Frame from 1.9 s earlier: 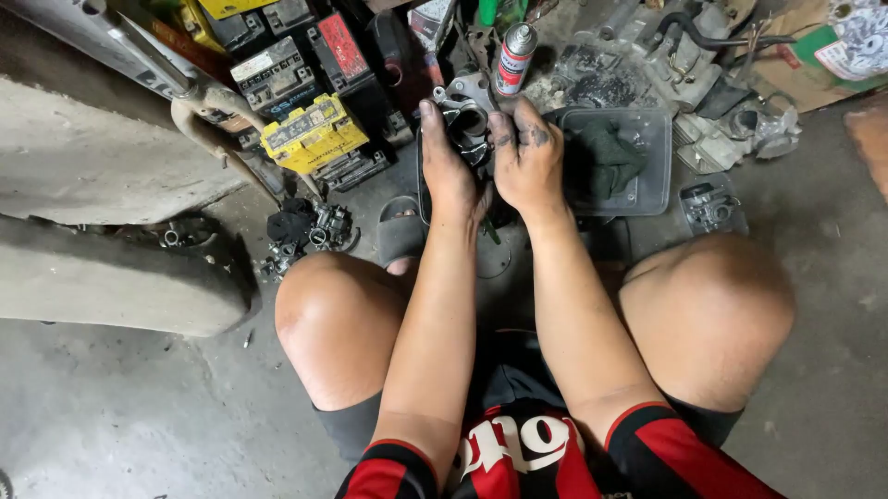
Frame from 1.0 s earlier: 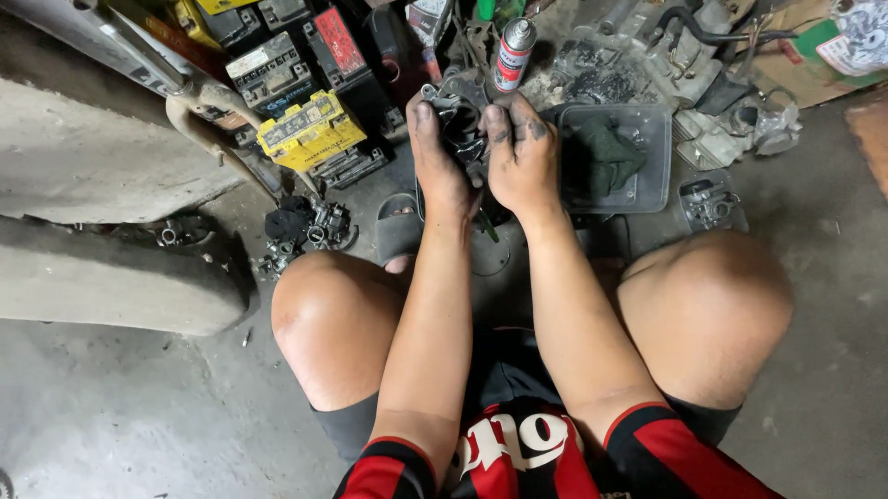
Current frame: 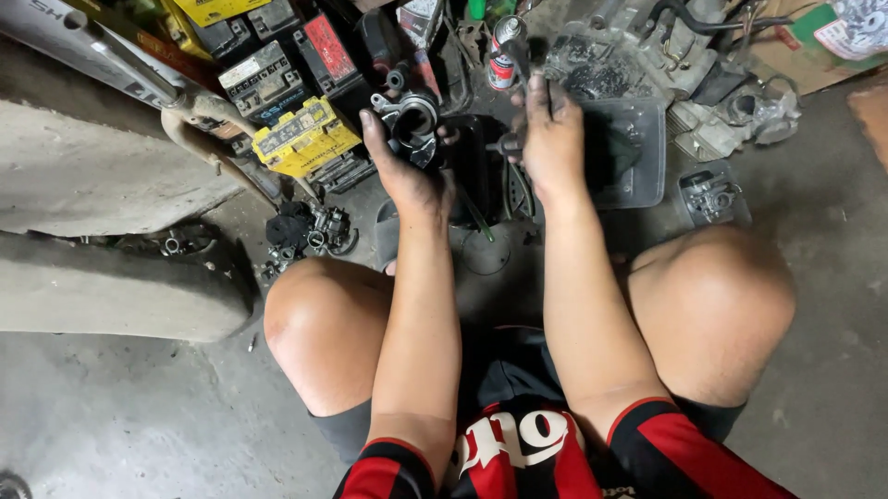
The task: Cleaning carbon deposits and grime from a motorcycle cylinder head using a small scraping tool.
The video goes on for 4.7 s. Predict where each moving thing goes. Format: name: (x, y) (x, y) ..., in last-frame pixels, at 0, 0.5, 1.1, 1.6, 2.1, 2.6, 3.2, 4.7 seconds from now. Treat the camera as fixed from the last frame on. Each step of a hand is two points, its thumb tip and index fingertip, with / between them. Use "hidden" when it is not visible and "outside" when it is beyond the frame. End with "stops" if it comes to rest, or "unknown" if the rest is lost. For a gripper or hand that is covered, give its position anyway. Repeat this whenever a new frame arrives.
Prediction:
metal caliper-like housing with round bore: (411, 126) (390, 127) (397, 130) (402, 131) (415, 129) (462, 96) (447, 110) (454, 96)
left hand: (365, 116)/(394, 97) (335, 118)/(369, 100) (352, 125)/(382, 102) (358, 123)/(385, 105) (356, 122)/(399, 98) (382, 121)/(415, 69) (384, 108)/(422, 82) (383, 84)/(447, 24)
right hand: (536, 81)/(515, 100) (453, 170)/(458, 165) (447, 182)/(449, 184) (443, 157)/(448, 179) (479, 97)/(466, 94) (474, 97)/(489, 91) (449, 155)/(460, 66) (516, 65)/(479, 20)

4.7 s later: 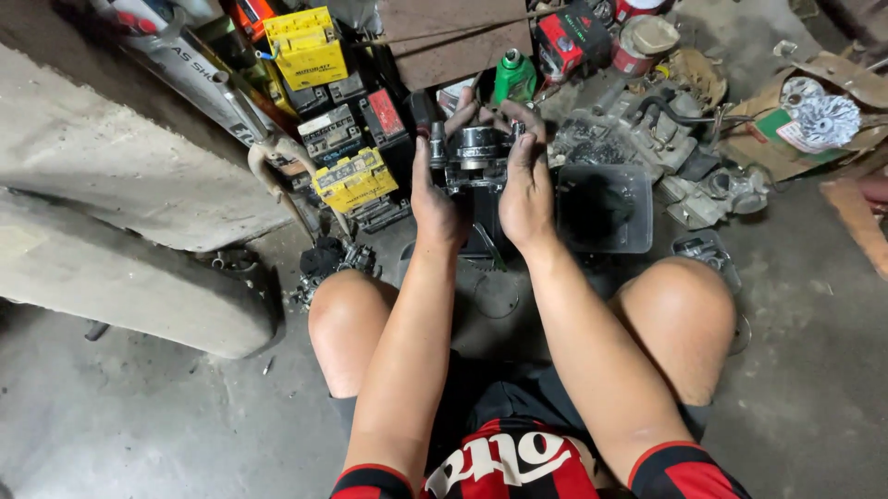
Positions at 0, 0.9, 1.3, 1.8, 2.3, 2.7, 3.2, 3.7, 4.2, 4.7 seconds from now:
metal caliper-like housing with round bore: (475, 152) (470, 154) (487, 160) (488, 188) (460, 152) (462, 155) (459, 170) (454, 170) (447, 156) (446, 162)
small dark brush with green handle tip: (486, 241) (486, 241) (486, 241) (486, 241) (486, 241) (489, 229) (493, 213) (497, 197) (491, 185) (485, 191)
left hand: (423, 140)/(473, 104) (424, 146)/(461, 127) (437, 141)/(471, 121) (479, 163)/(482, 168) (437, 146)/(444, 141) (444, 158)/(444, 144) (440, 157)/(439, 153) (429, 148)/(441, 157) (413, 142)/(425, 148) (419, 144)/(426, 157)
right hand: (521, 133)/(496, 103) (492, 160)/(503, 100) (509, 153)/(511, 124) (502, 146)/(488, 139) (493, 224)/(497, 219) (496, 219)/(492, 229) (512, 224)/(511, 226) (510, 204)/(519, 202) (510, 198)/(515, 199) (504, 208)/(512, 207)

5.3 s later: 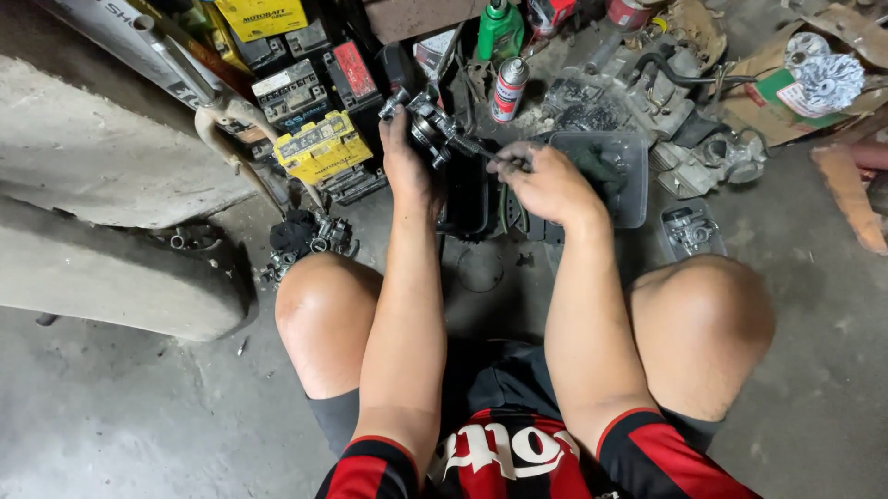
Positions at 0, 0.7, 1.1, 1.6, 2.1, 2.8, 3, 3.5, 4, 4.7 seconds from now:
metal caliper-like housing with round bore: (427, 128) (432, 133) (432, 137) (433, 143) (434, 144) (442, 138) (443, 126) (443, 125) (430, 127) (431, 130)
small dark brush with green handle tip: (487, 154) (472, 159) (470, 164) (472, 159) (467, 156) (474, 148) (479, 151) (477, 138) (464, 146) (460, 145)
left hand: (397, 102)/(400, 104) (406, 103)/(387, 109) (408, 116)/(384, 124) (412, 120)/(392, 121) (410, 121)/(391, 124) (423, 110)/(401, 107) (422, 114)/(423, 90) (427, 110)/(429, 86) (408, 103)/(393, 94) (414, 105)/(394, 95)
right hand: (501, 167)/(496, 167) (476, 176)/(472, 173) (485, 186)/(482, 194) (483, 170)/(487, 192) (481, 170)/(486, 202) (475, 168)/(476, 176) (485, 171)/(478, 184) (484, 160)/(486, 173) (476, 164)/(476, 184) (475, 171)/(474, 190)

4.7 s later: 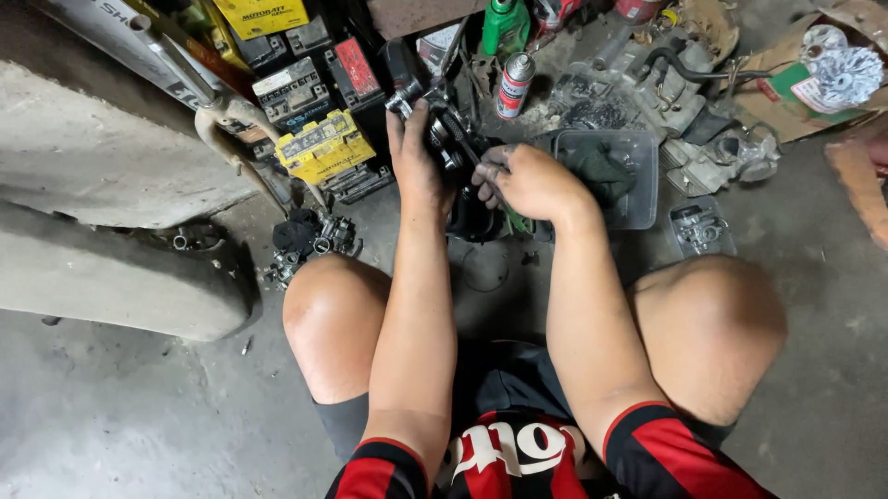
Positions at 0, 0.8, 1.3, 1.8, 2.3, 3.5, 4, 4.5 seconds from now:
metal caliper-like housing with round bore: (437, 128) (419, 133) (417, 134) (412, 136) (413, 140) (427, 137) (426, 132) (445, 142)
left hand: (420, 103)/(399, 91) (395, 119)/(384, 108) (386, 117)/(399, 119) (383, 125)/(392, 131) (381, 128)/(396, 125) (385, 119)/(379, 106) (393, 109)/(383, 95) (417, 118)/(417, 100)
right hand: (483, 170)/(482, 190) (498, 161)/(497, 183) (494, 164)/(487, 171) (504, 163)/(497, 169) (489, 170)/(481, 176) (477, 164)/(473, 170) (490, 160)/(487, 172) (497, 151)/(496, 149)

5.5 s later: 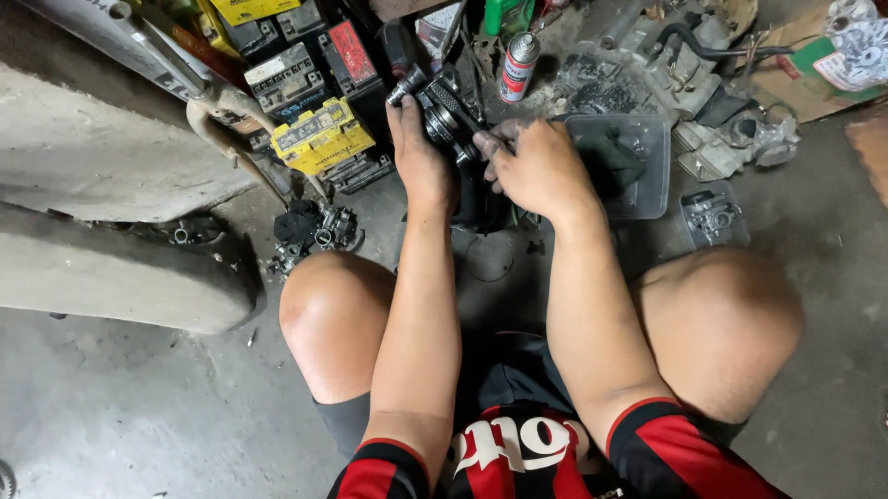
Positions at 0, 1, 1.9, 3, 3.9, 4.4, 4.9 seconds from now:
metal caliper-like housing with round bore: (438, 119) (435, 124) (430, 128) (423, 123) (413, 131) (417, 134) (421, 129)
left hand: (403, 108)/(416, 86) (395, 104)/(414, 89) (384, 110)/(405, 90) (381, 95)/(383, 91) (374, 119)/(384, 102) (379, 119)/(391, 91) (383, 116)/(389, 98)
right hand: (487, 142)/(489, 159) (478, 139)/(494, 149) (483, 143)/(491, 171) (487, 143)/(492, 153) (500, 158)/(500, 179) (492, 153)/(492, 171) (494, 153)/(488, 158)

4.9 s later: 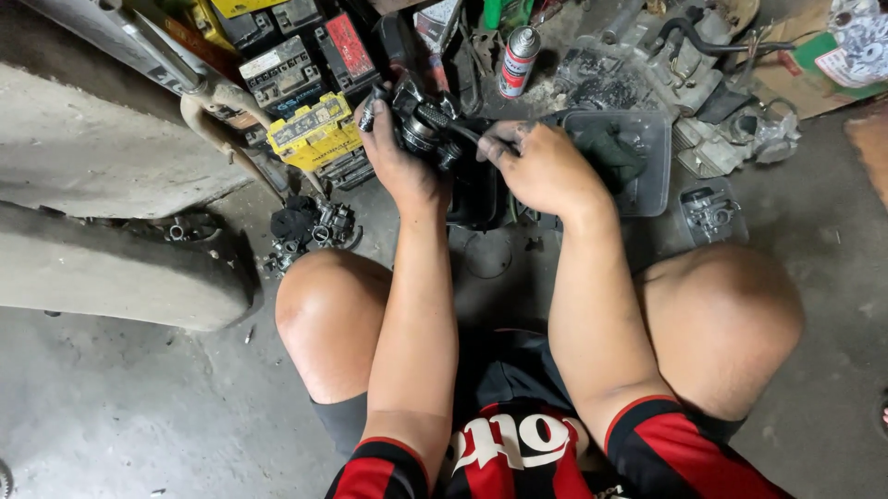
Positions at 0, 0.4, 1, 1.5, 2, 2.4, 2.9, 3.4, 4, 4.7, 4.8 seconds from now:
metal caliper-like housing with round bore: (418, 125) (419, 124) (416, 125) (419, 122) (426, 121) (445, 132) (438, 129) (435, 123) (402, 121) (428, 122) (427, 122)
small dark brush with green handle tip: (465, 132) (473, 134) (478, 134) (479, 125) (486, 119) (505, 120) (497, 119) (479, 127) (497, 135) (490, 164) (489, 164)
left hand: (379, 111)/(385, 93) (383, 110)/(388, 91) (372, 110)/(391, 86) (373, 110)/(394, 89) (382, 106)/(398, 90) (413, 101)/(426, 86) (395, 105)/(411, 89) (396, 103)/(408, 89) (359, 89)/(355, 95) (381, 106)/(396, 87) (381, 106)/(396, 88)
right hand: (493, 149)/(486, 154) (501, 152)/(498, 163) (506, 150)/(503, 163) (505, 138)/(507, 136) (523, 132)/(527, 125) (536, 126)/(535, 119) (529, 129)/(527, 117) (506, 140)/(514, 137) (519, 144)/(529, 149) (504, 171)/(504, 161) (508, 169)/(502, 160)

